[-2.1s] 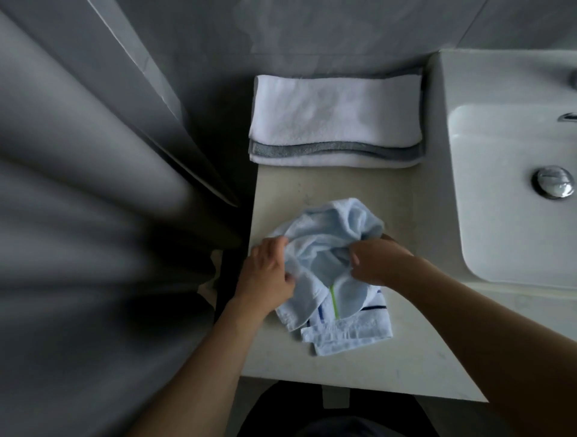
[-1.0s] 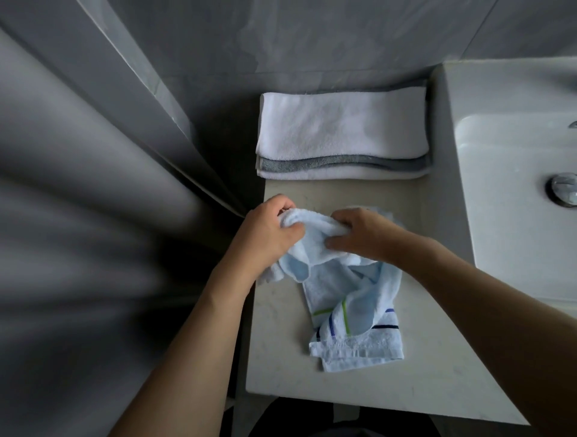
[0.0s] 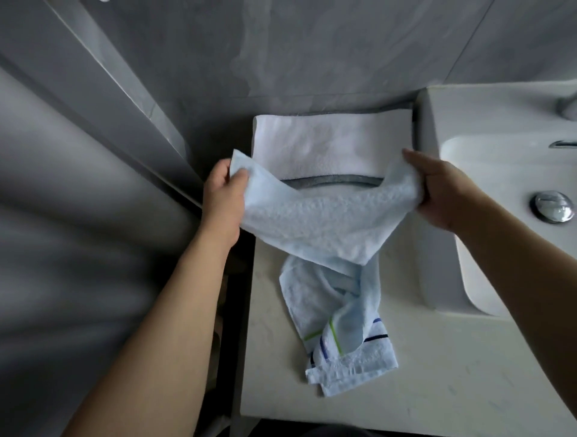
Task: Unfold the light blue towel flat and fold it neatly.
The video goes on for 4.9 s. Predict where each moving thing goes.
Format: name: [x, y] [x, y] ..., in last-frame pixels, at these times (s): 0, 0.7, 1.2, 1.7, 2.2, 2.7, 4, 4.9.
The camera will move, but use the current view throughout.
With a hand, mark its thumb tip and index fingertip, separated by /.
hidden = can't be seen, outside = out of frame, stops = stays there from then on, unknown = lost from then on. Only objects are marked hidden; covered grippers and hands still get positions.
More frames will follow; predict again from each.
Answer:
light blue striped towel: [334, 255] [332, 207] [330, 206] [330, 214] [329, 218] [318, 219] [320, 209] [322, 216]
left hand: [243, 169]/[249, 165] [258, 115]/[253, 114] [254, 138]/[244, 131] [301, 210]/[300, 220] [301, 226]/[309, 223] [306, 247]/[304, 242] [309, 268]/[292, 275] [296, 277]/[291, 268]
right hand: [400, 148]/[388, 163] [404, 111]/[407, 105] [395, 133]/[416, 121] [361, 197]/[356, 198] [367, 177]/[364, 180] [340, 213]/[339, 209] [351, 251]/[356, 241] [367, 220]/[362, 218]

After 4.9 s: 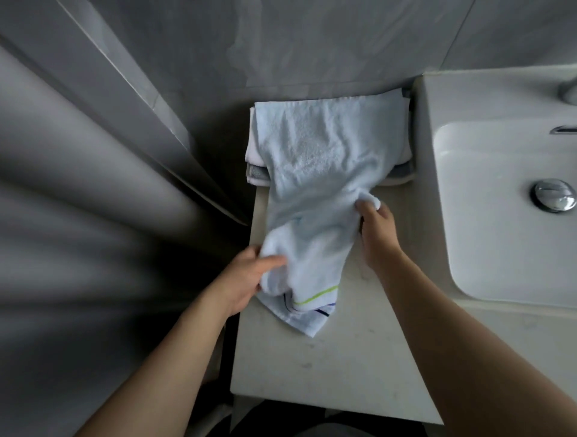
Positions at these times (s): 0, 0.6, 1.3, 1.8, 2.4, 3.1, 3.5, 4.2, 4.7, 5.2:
light blue striped towel: [316, 203] [327, 221] [334, 249] [333, 253] [332, 242] [329, 225] [329, 225] [328, 217] [328, 228] [328, 228]
left hand: [285, 259]/[281, 251] [255, 279]/[255, 284] [236, 317]/[235, 315] [267, 294]/[266, 299] [268, 178]/[268, 182] [299, 130]/[290, 113] [292, 131]/[286, 109] [258, 118]/[252, 123] [301, 147]/[292, 127] [312, 252]/[307, 221]
right hand: [357, 205]/[353, 205] [391, 259]/[394, 255] [415, 352]/[422, 358] [394, 290]/[397, 279] [371, 177]/[376, 181] [343, 129]/[359, 104] [351, 138]/[362, 114] [352, 140]/[363, 114] [357, 134]/[367, 110] [354, 247]/[358, 220]

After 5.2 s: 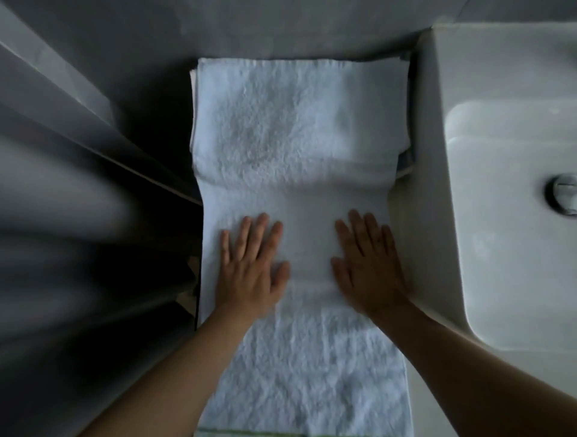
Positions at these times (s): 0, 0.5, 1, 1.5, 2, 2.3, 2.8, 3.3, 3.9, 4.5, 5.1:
light blue striped towel: [305, 243] [305, 243] [305, 243] [305, 243] [296, 256] [299, 273] [308, 298] [308, 256] [298, 181] [305, 161] [300, 158]
left hand: [284, 265]/[276, 226] [284, 260]/[277, 222] [288, 264]/[267, 225] [255, 375]/[237, 333] [221, 426]/[188, 412] outside [194, 436]/[208, 432] [206, 319]/[191, 291] [163, 95]/[157, 104] [202, 54]/[205, 65] [270, 107]/[267, 77]
right hand: [335, 258]/[340, 223] [337, 259]/[343, 222] [350, 262]/[362, 229] [360, 383]/[368, 337] outside outside outside [442, 338]/[430, 281] [424, 80]/[421, 101] [410, 60]/[421, 53] [317, 106]/[318, 73]

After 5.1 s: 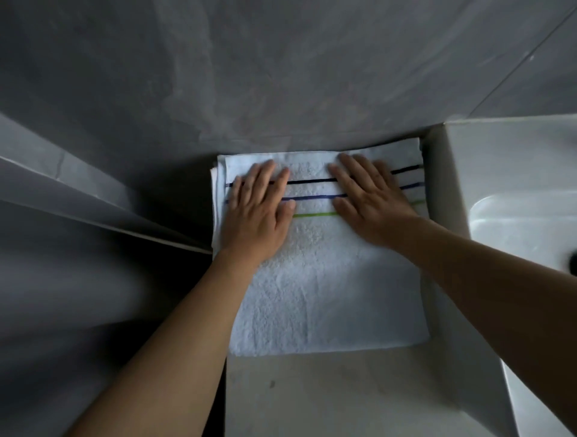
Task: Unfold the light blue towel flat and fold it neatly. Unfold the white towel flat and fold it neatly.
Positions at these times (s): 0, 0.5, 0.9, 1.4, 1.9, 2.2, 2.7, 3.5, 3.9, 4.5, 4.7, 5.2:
light blue striped towel: [323, 254] [323, 254] [323, 254] [328, 253] [322, 218] [322, 204] stops
left hand: [289, 200]/[284, 168] [311, 302]/[307, 270] [277, 329]/[260, 291] [237, 335]/[242, 319] [200, 198]/[205, 212] [205, 170]/[210, 182] [252, 202]/[223, 175] outside outside outside outside outside
right hand: [335, 196]/[333, 163] [342, 300]/[337, 258] [382, 321]/[372, 277] [400, 332]/[390, 320] [443, 166]/[437, 152] [426, 148]/[422, 139] [395, 190]/[409, 149] outside outside outside outside outside

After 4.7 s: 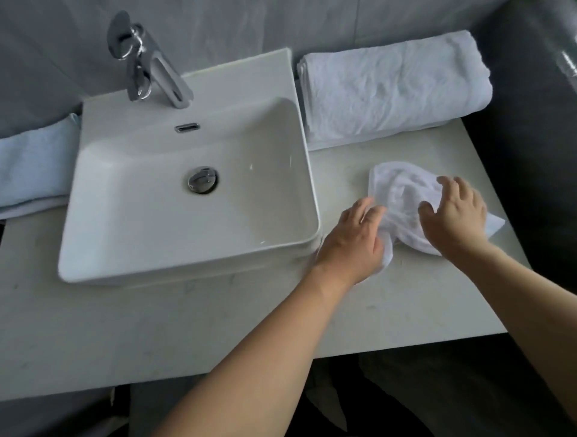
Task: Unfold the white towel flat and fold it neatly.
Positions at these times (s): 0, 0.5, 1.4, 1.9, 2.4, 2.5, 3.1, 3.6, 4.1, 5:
white towel with gold hotel logo: [406, 212] [399, 228] [357, 275] [256, 319] [110, 317] [82, 321] [48, 314] [71, 330] [82, 281] [31, 220]
left hand: [373, 234]/[376, 205] [378, 254]/[376, 239] [330, 289]/[332, 258] [206, 320]/[211, 307] [63, 325]/[55, 321] [30, 331]/[21, 323] outside/[8, 289] outside outside outside
right hand: [425, 205]/[442, 179] [406, 227]/[431, 208] [366, 279]/[388, 264] [237, 322]/[251, 314] [59, 338]/[99, 309] [30, 339]/[71, 315] outside/[14, 279] [29, 277]/[39, 270] [44, 210]/[52, 211] [30, 155]/[47, 158]

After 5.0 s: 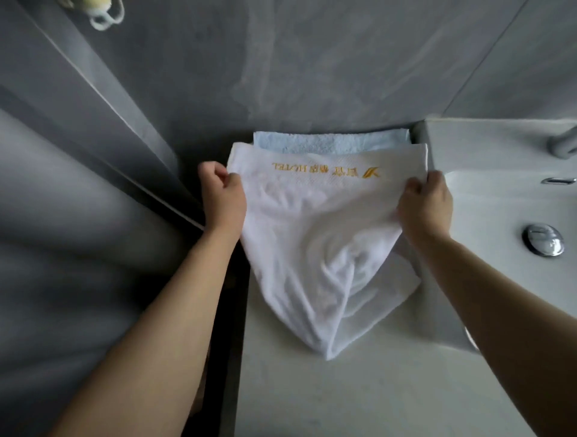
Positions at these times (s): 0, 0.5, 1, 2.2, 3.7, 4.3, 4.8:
white towel with gold hotel logo: [326, 239] [328, 210] [322, 214] [335, 221] [317, 264] [337, 300] [333, 294]
left hand: [229, 179]/[227, 175] [253, 156]/[252, 156] [245, 215]/[241, 207] [253, 229]/[262, 219] [265, 355]/[276, 336] [258, 354]/[270, 357] [301, 414]/[297, 369]
right hand: [422, 179]/[420, 183] [410, 149]/[408, 146] [371, 222]/[374, 217] [418, 213]/[410, 207] [363, 350]/[356, 328] [448, 300]/[432, 312] [411, 411]/[403, 366]

